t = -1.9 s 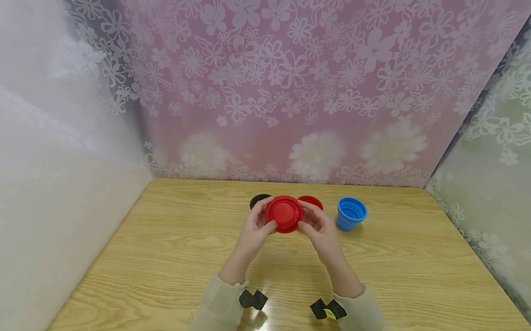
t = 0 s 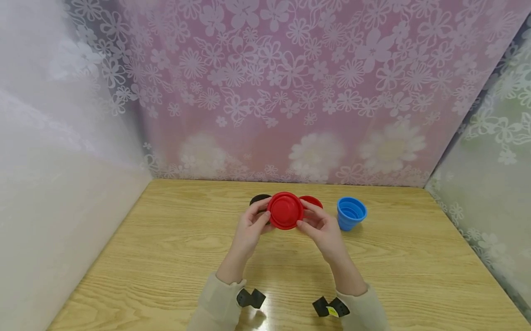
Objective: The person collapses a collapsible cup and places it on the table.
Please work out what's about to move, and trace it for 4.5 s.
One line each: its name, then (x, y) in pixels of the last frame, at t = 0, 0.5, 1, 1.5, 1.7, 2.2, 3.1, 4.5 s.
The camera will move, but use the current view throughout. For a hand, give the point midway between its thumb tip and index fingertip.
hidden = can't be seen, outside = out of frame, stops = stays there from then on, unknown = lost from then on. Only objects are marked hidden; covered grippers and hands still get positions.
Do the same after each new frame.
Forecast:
red collapsible cup: (285, 211) (287, 212) (287, 213) (286, 212) (286, 216) (286, 224) (287, 227) (286, 231)
left hand: (278, 205) (277, 210) (277, 208) (280, 208) (280, 209) (279, 215) (287, 214) (287, 217)

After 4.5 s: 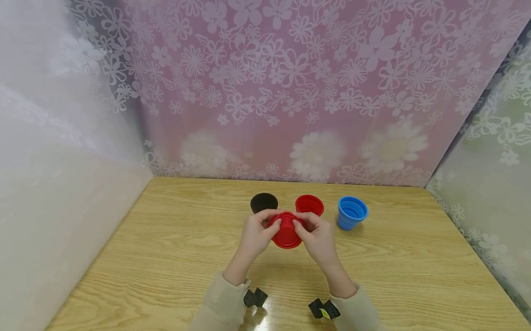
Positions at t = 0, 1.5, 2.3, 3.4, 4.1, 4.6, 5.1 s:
red collapsible cup: (287, 230) (293, 222) (287, 216) stops
left hand: (289, 216) (285, 216) (279, 210) stops
right hand: (297, 218) (308, 209) stops

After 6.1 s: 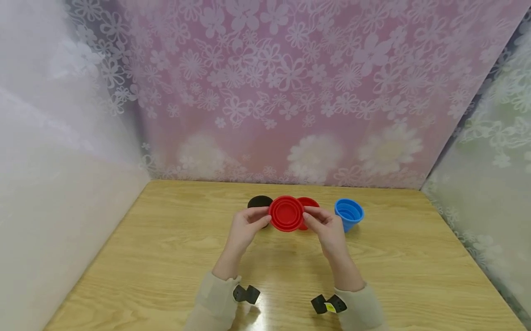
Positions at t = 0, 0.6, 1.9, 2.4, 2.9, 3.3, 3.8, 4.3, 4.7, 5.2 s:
red collapsible cup: (286, 213) (282, 215) (231, 222) (222, 221) stops
left hand: (277, 212) (273, 214) (224, 219) (216, 220) (216, 218) (219, 219) (218, 217) (213, 213) (232, 217) (244, 219)
right hand: (310, 210) (305, 212) (251, 218) (240, 221) (236, 221) (240, 218) (239, 218) (237, 219) (245, 222) (267, 223)

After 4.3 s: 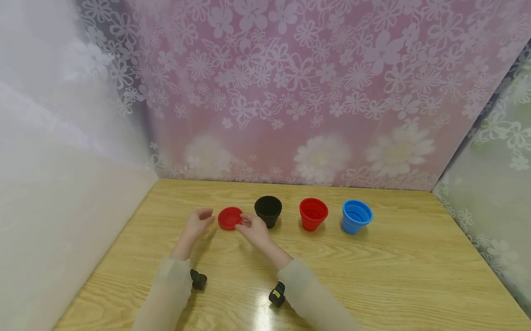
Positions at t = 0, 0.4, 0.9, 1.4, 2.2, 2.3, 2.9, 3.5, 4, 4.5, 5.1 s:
black collapsible cup: (268, 211) (268, 211) (268, 211) (268, 211) (267, 211) (267, 211) (269, 214) (274, 218) (275, 223) (278, 227) (282, 225)
left hand: (220, 213) (238, 217) (251, 220) (257, 214) (265, 210) (265, 210) (265, 212) (267, 211) (269, 211) (272, 211) (275, 211)
right hand: (244, 219) (252, 223) (274, 225) (286, 214) (281, 208) (281, 208) (282, 211) (289, 210) (292, 212) (294, 211) (298, 210)

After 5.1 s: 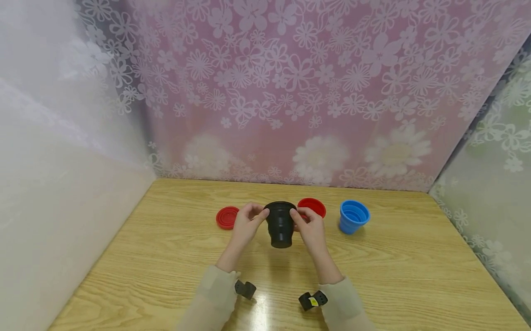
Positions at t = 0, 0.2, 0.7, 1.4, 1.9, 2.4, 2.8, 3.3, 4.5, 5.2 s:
black collapsible cup: (280, 223) (281, 223) (285, 223) (288, 231) (287, 232) (286, 231) (287, 228) (291, 226) (283, 217) (287, 217)
left hand: (273, 210) (275, 209) (284, 210) (288, 219) (287, 219) (287, 216) (284, 213) (283, 212) (279, 207) (283, 209)

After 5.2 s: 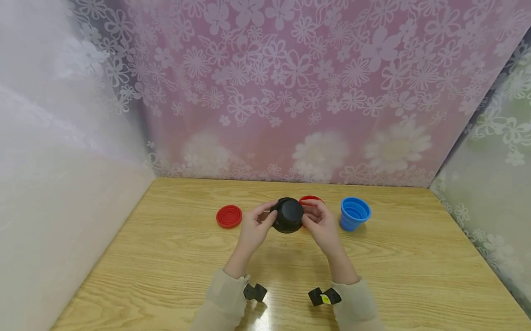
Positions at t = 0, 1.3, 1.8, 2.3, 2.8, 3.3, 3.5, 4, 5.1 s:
black collapsible cup: (288, 215) (284, 211) (281, 206) (282, 207) (287, 210) (289, 215) (288, 218) (288, 223) (288, 229)
left hand: (283, 207) (277, 203) (275, 200) (274, 202) (279, 208) (283, 209) (282, 210) (281, 214) (287, 212)

